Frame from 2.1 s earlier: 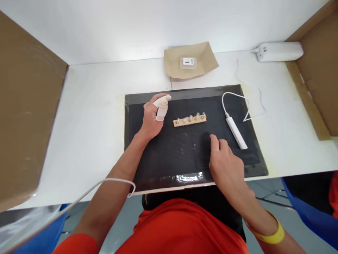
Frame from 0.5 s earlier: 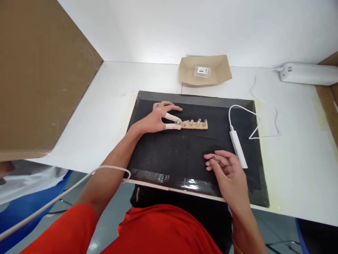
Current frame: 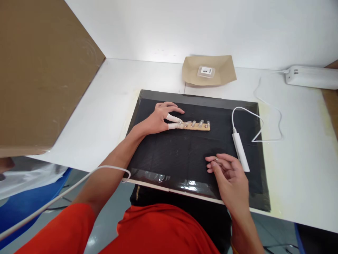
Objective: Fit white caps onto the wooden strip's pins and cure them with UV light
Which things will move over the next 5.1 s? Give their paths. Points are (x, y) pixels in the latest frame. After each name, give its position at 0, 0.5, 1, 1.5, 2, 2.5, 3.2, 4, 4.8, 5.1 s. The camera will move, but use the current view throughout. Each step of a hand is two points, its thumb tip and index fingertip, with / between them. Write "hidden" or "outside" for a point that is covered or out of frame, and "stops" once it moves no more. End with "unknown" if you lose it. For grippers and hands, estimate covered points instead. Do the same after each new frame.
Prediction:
small metal nail stand: (181, 125) (180, 125) (181, 123) (177, 121) (177, 137) (180, 141) (192, 145) (197, 152) stops
clear artificial nail tip: (181, 123) (181, 122) (182, 121) (178, 119) (177, 135) (180, 140) (192, 143) (197, 151) stops
small thin white nail file: (217, 162) (217, 162) (217, 162) (217, 161) (215, 160) (214, 161) (214, 157) (191, 169) (189, 170) (197, 164)
left hand: (181, 126)/(181, 125) (180, 124)/(180, 126) (181, 121)/(180, 124) (177, 119)/(178, 120) (178, 138)/(177, 139) (180, 145)/(181, 142) (192, 146)/(193, 147) (198, 153)/(199, 154) stops
right hand: (212, 160)/(216, 157) (212, 160)/(216, 157) (212, 160)/(216, 157) (213, 160)/(216, 157) (210, 161)/(215, 158) (210, 161)/(215, 158) (214, 157)/(215, 154) (203, 168)/(195, 164) (201, 165)/(197, 160) (206, 164)/(200, 158)

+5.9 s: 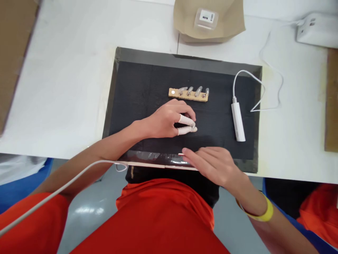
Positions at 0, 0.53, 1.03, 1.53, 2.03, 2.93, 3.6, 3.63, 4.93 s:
small metal nail stand: (193, 127) (194, 128) (195, 132) (193, 133) (194, 131) (198, 138) (197, 137) (197, 137) (196, 134)
clear artificial nail tip: (194, 126) (195, 127) (196, 131) (195, 131) (196, 129) (200, 136) (198, 135) stops
small thin white nail file: (181, 154) (180, 152) (178, 161) (179, 158) (185, 150) (211, 138) (191, 154) (198, 149) (194, 144)
left hand: (195, 128)/(193, 130) (194, 127)/(192, 129) (195, 134)/(198, 136) (193, 135)/(195, 137) (194, 129)/(192, 132) (196, 140)/(199, 141) (195, 139)/(198, 140) (196, 139)/(198, 140) (194, 130)/(193, 132)
right hand: (196, 144)/(193, 138) (195, 145)/(189, 142) (193, 154)/(190, 147) (195, 155)/(188, 150) (198, 148)/(192, 145) (210, 143)/(203, 139) (202, 150)/(196, 147) (206, 148)/(199, 143) (202, 142)/(198, 137)

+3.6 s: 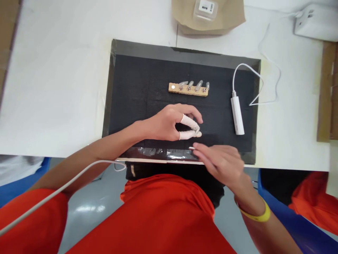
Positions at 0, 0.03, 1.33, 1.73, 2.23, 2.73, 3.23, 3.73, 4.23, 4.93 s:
small metal nail stand: (198, 131) (198, 131) (196, 128) (197, 128) (198, 132) (197, 126) (193, 126) (181, 124) (169, 122) (161, 121)
clear artificial nail tip: (199, 130) (199, 130) (197, 129) (198, 129) (198, 131) (190, 144) stops
small thin white nail file: (192, 148) (199, 143) (195, 138) (196, 136) (207, 129) (234, 121) (208, 130) (208, 129) (208, 131) (208, 132)
left hand: (196, 133)/(199, 134) (196, 133)/(199, 134) (195, 125)/(193, 127) (196, 126)/(195, 129) (198, 134)/(201, 135) (199, 129)/(199, 128) (193, 128)/(192, 126) (178, 124)/(180, 124) (160, 122)/(163, 109) (159, 123)/(162, 119)
right hand: (203, 144)/(197, 141) (207, 141)/(200, 137) (203, 136)/(198, 131) (202, 137)/(196, 134) (205, 135)/(196, 132) (227, 127)/(220, 120) (210, 130)/(206, 128) (210, 131)/(205, 128) (211, 132)/(206, 130) (212, 133)/(206, 131)

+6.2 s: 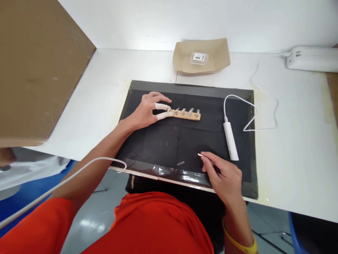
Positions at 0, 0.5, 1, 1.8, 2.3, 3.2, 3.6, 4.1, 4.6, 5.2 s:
clear artificial nail tip: (177, 109) (177, 109) (177, 109) (177, 109) (176, 110) (173, 94) (167, 100) (176, 109) stops
left hand: (171, 113)/(170, 112) (171, 123)/(178, 107) (177, 121)/(178, 111) (175, 113)/(175, 113) (170, 110)/(173, 113) (174, 101)/(172, 97) (169, 103)/(167, 103) (174, 108)/(174, 108) (172, 113)/(174, 110) (177, 118)/(176, 111)

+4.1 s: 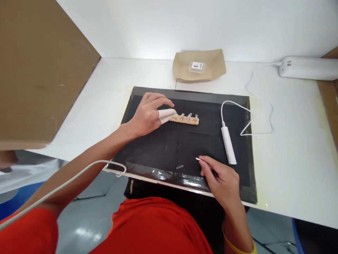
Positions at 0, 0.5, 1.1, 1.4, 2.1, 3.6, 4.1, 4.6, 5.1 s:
clear artificial nail tip: (175, 114) (175, 115) (175, 114) (175, 114) (174, 113) (164, 115) stops
left hand: (173, 113)/(173, 113) (171, 117)/(173, 115) (176, 123)/(175, 116) (173, 119)/(177, 117) (174, 115)/(173, 115) (166, 121)/(166, 113) (166, 119)/(164, 115) (166, 118)/(161, 116) (170, 115)/(161, 116)

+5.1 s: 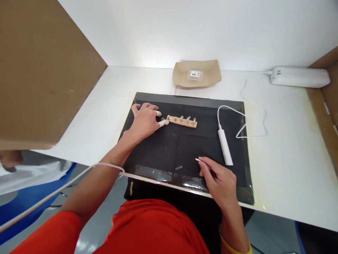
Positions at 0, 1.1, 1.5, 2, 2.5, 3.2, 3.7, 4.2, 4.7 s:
clear artificial nail tip: (162, 119) (159, 110) (176, 115) (178, 117) (179, 116) (180, 115) (178, 115) stops
left hand: (171, 118)/(162, 120) (162, 116)/(157, 118) (176, 116)/(175, 114) (178, 120)/(178, 116) (177, 120)/(179, 114) (176, 118)/(180, 113) (174, 115)/(177, 115) unknown

